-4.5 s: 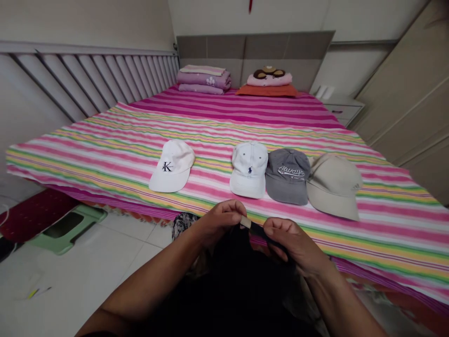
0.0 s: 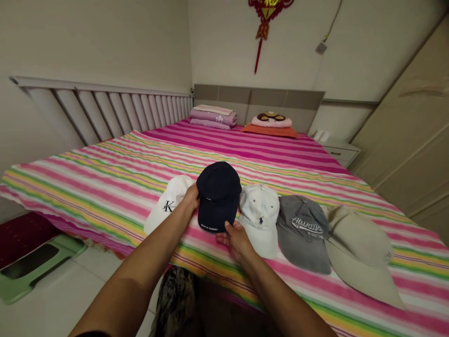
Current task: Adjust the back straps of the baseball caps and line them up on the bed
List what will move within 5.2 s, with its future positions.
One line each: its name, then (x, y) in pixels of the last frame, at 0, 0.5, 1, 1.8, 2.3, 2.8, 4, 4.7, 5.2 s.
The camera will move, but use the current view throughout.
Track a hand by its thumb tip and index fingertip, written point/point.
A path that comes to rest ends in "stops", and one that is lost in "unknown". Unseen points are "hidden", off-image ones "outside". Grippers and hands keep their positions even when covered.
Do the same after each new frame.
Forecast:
navy baseball cap: (218, 195) (220, 205) (222, 214) stops
white CK baseball cap: (169, 201) (169, 201) (169, 201) (172, 201) (212, 252) (239, 302) outside outside outside
left hand: (207, 181)/(209, 180) (209, 198)/(210, 196) (199, 220)/(197, 214) (158, 234)/(156, 224) (194, 311)/(196, 294) (196, 271)/(209, 267) (250, 285)/(245, 276) (276, 306)/(269, 292) (283, 324)/(279, 292)
right hand: (222, 220)/(226, 221) (224, 226)/(228, 230) (223, 241)/(231, 242) (228, 277)/(231, 275) (255, 264)/(235, 252) (284, 280)/(275, 266) outside (306, 318)/(304, 322) (289, 305)/(295, 316)

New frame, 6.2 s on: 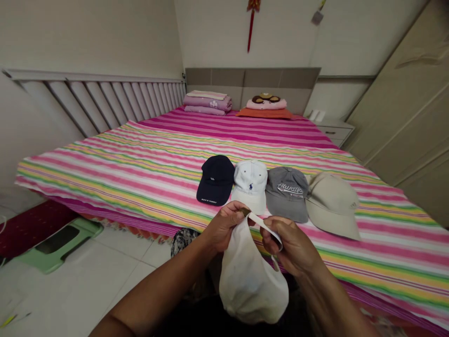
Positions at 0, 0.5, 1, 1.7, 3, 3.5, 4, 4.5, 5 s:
left hand: (244, 215)/(245, 211) (245, 216)/(246, 210) (245, 219)/(245, 211) (249, 226)/(248, 215) (253, 234)/(251, 222) (253, 235)/(251, 223) (253, 237)/(251, 224) (246, 226)/(254, 226) (250, 219)/(254, 230)
right hand: (263, 221)/(267, 235) (261, 221)/(265, 235) (257, 219)/(260, 231) (257, 219)/(260, 229) (258, 225)/(262, 235) (257, 229)/(261, 235) (262, 235)/(265, 227) stops

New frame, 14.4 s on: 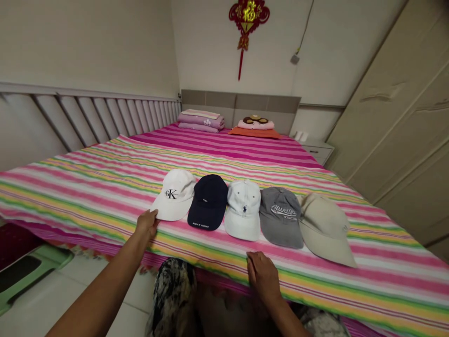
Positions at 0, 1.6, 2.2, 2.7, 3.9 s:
white CK baseball cap: (175, 195) (174, 195) (174, 195) (172, 195) (255, 296)
left hand: (159, 211)/(156, 208) (192, 243)/(183, 215) (163, 225)/(162, 225) (168, 215)/(164, 209) (220, 249)/(234, 252)
right hand: (251, 259)/(247, 254) (330, 275)/(331, 264) (244, 279)/(244, 287) (245, 280)/(243, 289) (280, 261)/(276, 250)

